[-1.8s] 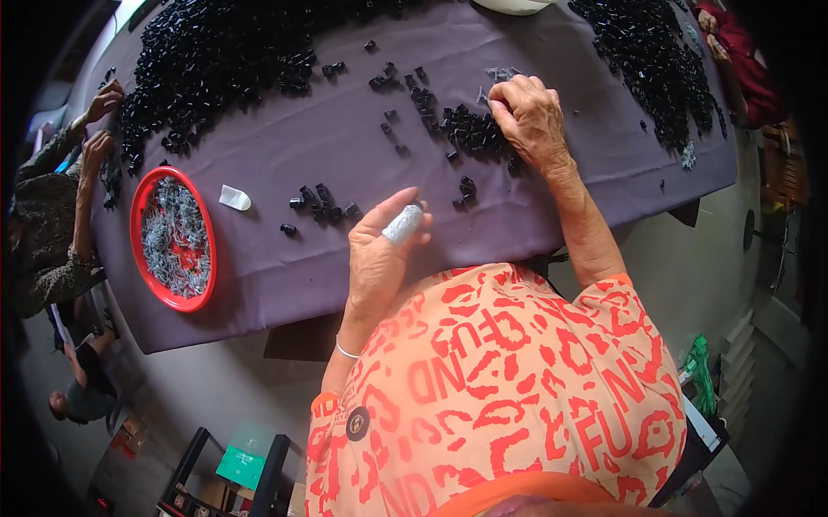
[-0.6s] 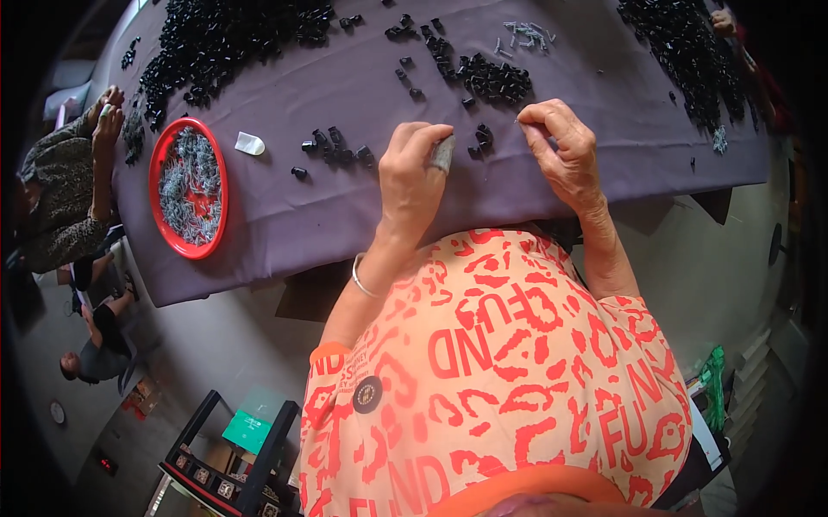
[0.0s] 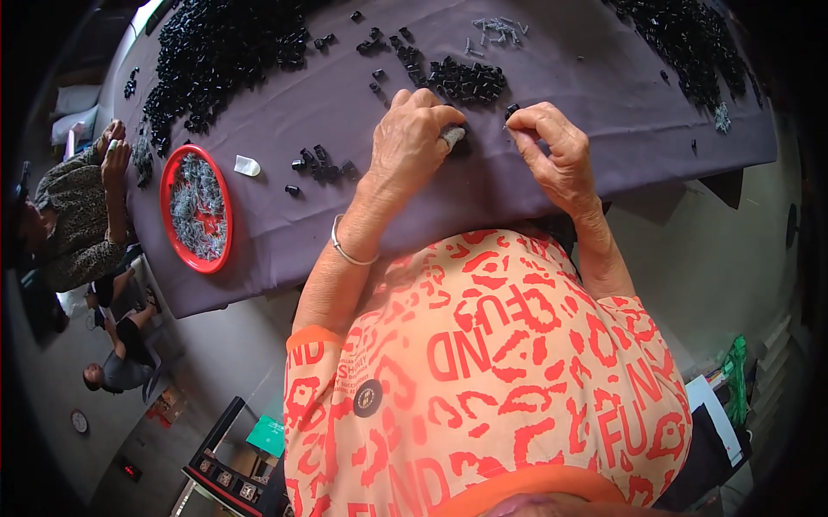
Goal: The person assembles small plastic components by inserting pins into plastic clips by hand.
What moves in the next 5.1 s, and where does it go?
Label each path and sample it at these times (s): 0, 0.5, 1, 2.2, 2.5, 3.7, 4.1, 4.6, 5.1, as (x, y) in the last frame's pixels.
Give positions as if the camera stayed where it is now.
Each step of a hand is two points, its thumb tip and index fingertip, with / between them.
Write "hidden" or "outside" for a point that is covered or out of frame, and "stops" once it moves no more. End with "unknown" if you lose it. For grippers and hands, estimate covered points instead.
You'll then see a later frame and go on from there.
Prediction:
small gray pin: (505, 128) (501, 131) (474, 139) (438, 173) (436, 171) (429, 165) (437, 171) hidden hidden
black plastic clip half: hidden hidden (455, 145) (434, 173) (434, 178) (423, 169) (433, 175) (439, 177) (442, 176)
black plastic clip half: hidden hidden hidden hidden hidden (453, 140) (447, 164) (445, 173) (448, 172)
left hand: (445, 136)/(458, 119) (454, 135)/(458, 117) (446, 151)/(449, 141) (428, 184)/(427, 173) (426, 187)/(428, 175) (417, 178)/(417, 165) (425, 185)/(425, 172) (427, 188)/(429, 176) (435, 188)/(433, 174)
right hand: (518, 130)/(514, 122) (510, 136)/(511, 130) (488, 143)/(486, 136) (451, 176)/(446, 168) (445, 175)/(439, 172) (456, 146)/(444, 132) (454, 170)/(447, 155) (456, 179)/(447, 167) (455, 177)/(448, 169)

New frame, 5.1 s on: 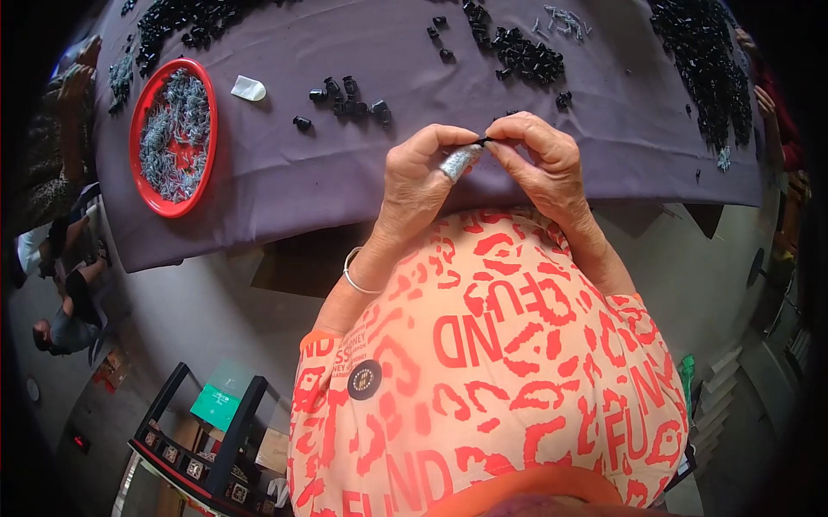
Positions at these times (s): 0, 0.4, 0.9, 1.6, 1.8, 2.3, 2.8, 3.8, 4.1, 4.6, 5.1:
left hand: (469, 153)/(471, 138) (461, 134)/(463, 120) (464, 127)/(467, 124) (463, 134)/(465, 129) (450, 149)/(449, 137) (458, 143)/(455, 133) (380, 104)/(381, 95) (459, 81)/(452, 56) (459, 79)/(449, 61) (403, 72)/(380, 46) (391, 68)/(360, 47)
right hand: (493, 147)/(490, 136) (488, 131)/(478, 117) (485, 135)/(468, 95) (472, 151)/(455, 105) (420, 166)/(405, 114) (422, 170)/(408, 105) (487, 71)/(484, 53) (439, 13)/outside outside (465, 85)/(429, 57) (373, 30)/(355, 5)

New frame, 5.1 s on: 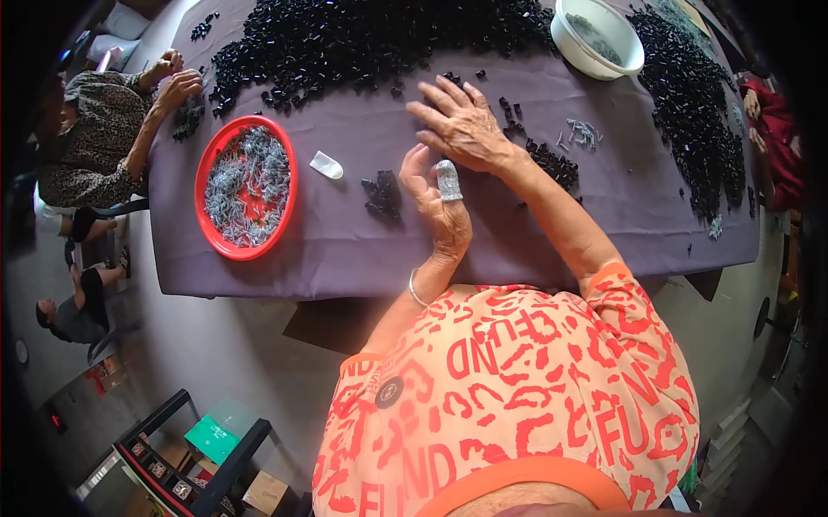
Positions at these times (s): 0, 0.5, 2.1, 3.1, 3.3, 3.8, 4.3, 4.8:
bunch of black plastic clips: (463, 110) (489, 184) (507, 183) stops
small gray pin: hidden hidden hidden (571, 214) (549, 225) (539, 217) (533, 225) (509, 229)
left hand: (447, 171)/(423, 148) (442, 168)/(433, 147) (512, 211)/(522, 204) (480, 243)/(482, 226) (488, 236)/(495, 220) (494, 235)/(505, 222) (482, 226)/(483, 215) (490, 234)/(495, 220)
right hand: (431, 131)/(419, 106) (502, 218)/(483, 201) (571, 150)/(572, 144) (575, 217)/(576, 208) (554, 230)/(555, 225) (545, 219)/(549, 214) (538, 228)/(540, 224) (517, 233)/(519, 228)

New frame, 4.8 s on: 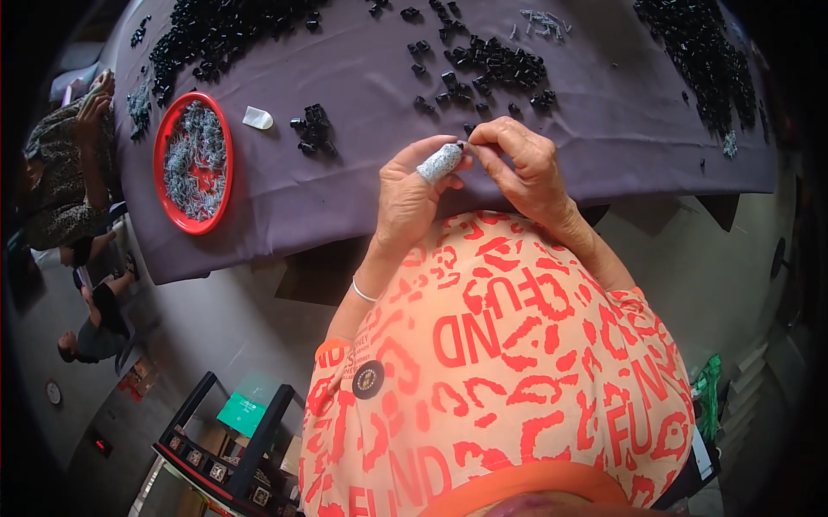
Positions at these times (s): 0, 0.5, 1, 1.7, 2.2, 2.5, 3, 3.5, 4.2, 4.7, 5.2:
small gray pin: (467, 143) (466, 154) (463, 148) (463, 156) (441, 137) (442, 136) (439, 134) (453, 137) hidden hidden hidden
black plastic clip half: (461, 145) (462, 151) (460, 147) (461, 156) (436, 139) (436, 139) (433, 139) (447, 140) (456, 152) stops
black plastic clip half: hidden hidden hidden hidden (457, 74) (462, 84) (468, 125) (471, 132) (463, 149) stops
left hand: (445, 153)/(452, 135) (451, 159)/(454, 144) (449, 155)/(452, 140) (449, 160)/(454, 148) (419, 143)/(426, 136) (419, 148)/(429, 136) (419, 145)/(427, 135) (435, 146)/(440, 138) (446, 161)/(448, 149) stops
right hand: (479, 147)/(478, 139) (478, 153)/(474, 146) (473, 153)/(471, 145) (473, 155)/(472, 149) (461, 79)/(459, 66) (464, 90)/(459, 76) (470, 135)/(461, 113) (476, 137)/(471, 123) (474, 158)/(468, 144) stops

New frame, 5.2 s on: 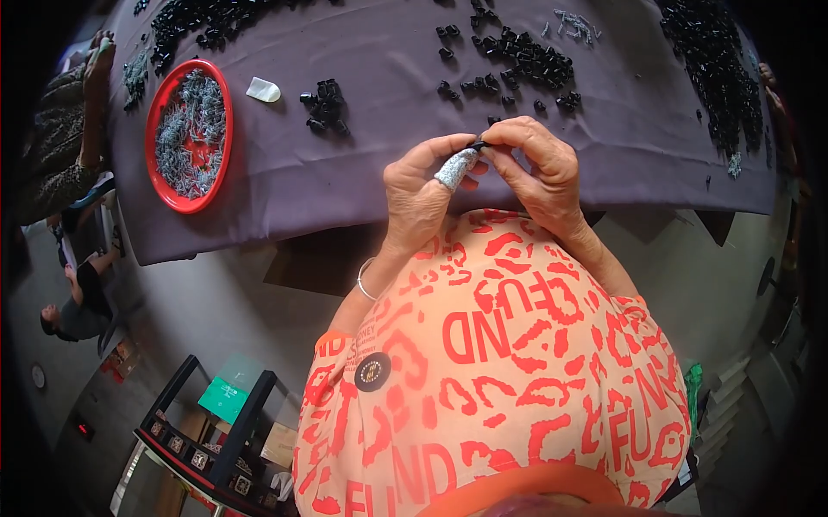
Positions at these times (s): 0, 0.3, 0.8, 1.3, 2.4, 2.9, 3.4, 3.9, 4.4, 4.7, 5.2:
left hand: (467, 157)/(472, 138) (465, 155)/(468, 137) (456, 155)/(462, 141) (463, 147)/(463, 143) (448, 168)/(447, 153) (377, 126)/(377, 105) (441, 122)/(454, 107) (454, 131)/(462, 125) (453, 135)/(454, 128) (453, 131)/(454, 123) (450, 125)/(451, 117)
right hand: (490, 154)/(488, 139) (490, 152)/(488, 138) (485, 148)/(480, 138) (477, 148)/(469, 128) (417, 199)/(397, 143) (448, 91)/(450, 84) (464, 117)/(463, 107) (489, 120)/(489, 109) (548, 39)/(547, 33) (553, 33)/(552, 26) (548, 30)/(546, 25)

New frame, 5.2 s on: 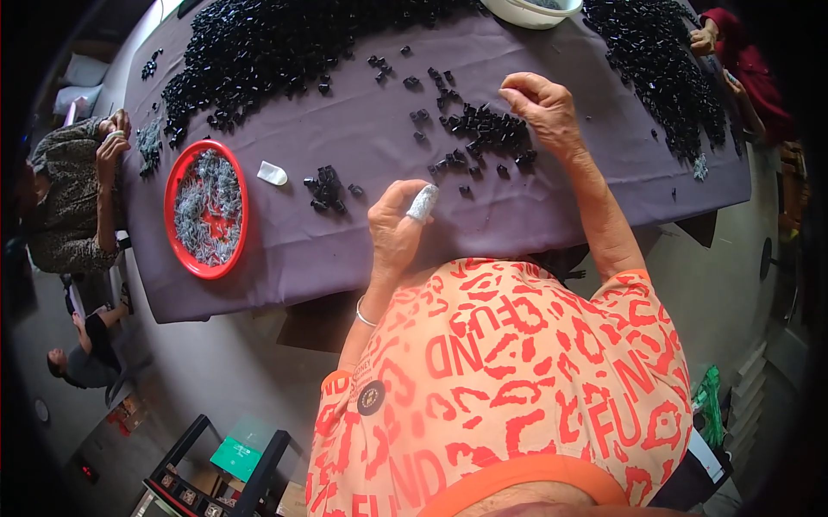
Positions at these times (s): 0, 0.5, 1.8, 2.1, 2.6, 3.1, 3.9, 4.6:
black plastic clip half: hidden (429, 189) (445, 221) (444, 222) (447, 226) (434, 204) stops
small gray pin: (499, 92) (459, 177) (447, 222) (446, 223) (450, 227) (439, 204) (439, 199) (446, 203)
black plastic clip half: hidden hidden hidden hidden hidden hidden (455, 164) (468, 194)
left hand: (429, 196)/(429, 188) (416, 197)/(420, 191) (437, 230)/(440, 224) (436, 231)/(440, 223) (441, 232)/(443, 228) (426, 209)/(431, 208) (426, 207)/(432, 204) (433, 212)/(436, 207)
right hand: (503, 95)/(500, 90) (467, 179)/(462, 177) (459, 222)/(453, 217) (458, 225)/(452, 220) (461, 224)/(456, 221) (438, 148)/(436, 135) (456, 175)/(447, 149) (471, 200)/(467, 184)

